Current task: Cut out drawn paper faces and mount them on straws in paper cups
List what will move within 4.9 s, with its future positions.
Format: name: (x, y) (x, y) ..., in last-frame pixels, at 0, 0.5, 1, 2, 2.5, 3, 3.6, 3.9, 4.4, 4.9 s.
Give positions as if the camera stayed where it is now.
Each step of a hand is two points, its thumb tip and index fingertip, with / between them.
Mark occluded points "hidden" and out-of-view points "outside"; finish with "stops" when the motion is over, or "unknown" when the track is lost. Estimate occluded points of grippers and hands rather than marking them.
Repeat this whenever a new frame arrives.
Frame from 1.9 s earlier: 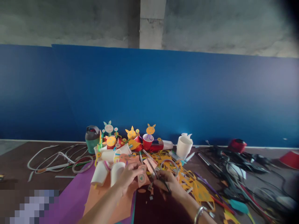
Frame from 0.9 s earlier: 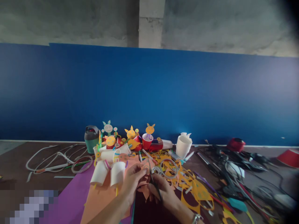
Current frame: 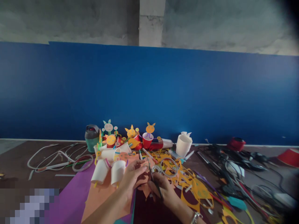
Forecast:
left hand: (148, 167)/(146, 166) (150, 169)/(149, 170) (148, 169)/(148, 169) (147, 167)/(147, 170) (148, 167)/(145, 171) (147, 165)/(145, 168) (148, 169)/(147, 173) stops

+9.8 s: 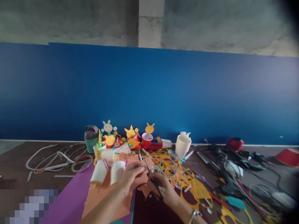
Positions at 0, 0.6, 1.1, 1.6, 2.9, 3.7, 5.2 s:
small peach paper piece with drawn face: (145, 171) (145, 173) (146, 172) (146, 172) (146, 172) (145, 172) (140, 175)
left hand: (146, 168)/(145, 171) (147, 170)/(143, 174) (146, 169)/(144, 172) (148, 169)/(144, 173) (146, 168)/(144, 173) (145, 168)/(144, 172) (142, 165)/(140, 166)
right hand: (146, 184)/(151, 186) (146, 185)/(148, 186) (146, 185)/(151, 186) (146, 184)/(149, 185) (146, 184)/(150, 186) (146, 185)/(150, 186) (150, 188)/(149, 181)

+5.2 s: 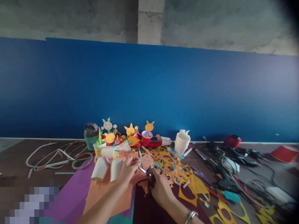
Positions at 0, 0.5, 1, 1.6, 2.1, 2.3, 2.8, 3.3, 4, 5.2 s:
black-handled scissors: (148, 174) (147, 174) (157, 172) (160, 172) (153, 176) stops
small peach paper piece with drawn face: (140, 171) (140, 171) (149, 176) (146, 163) stops
small round paper face cutout: hidden hidden (144, 174) (146, 183) stops
left hand: (142, 161)/(140, 163) (143, 168)/(143, 166) (147, 172)/(146, 172) (144, 162)/(144, 166) (145, 163)/(144, 167) (146, 163)/(145, 167) (146, 164)/(145, 168) (146, 165)/(145, 169) (146, 165)/(145, 168) (148, 167)/(146, 169)
right hand: (150, 184)/(149, 177) (153, 185)/(149, 176) (151, 179)/(153, 172) (152, 170)/(154, 165) (147, 179)/(147, 179) (147, 177)/(149, 180) (147, 178)/(150, 179) (147, 177)/(149, 178) (148, 176)/(150, 178) (146, 178)/(148, 179)

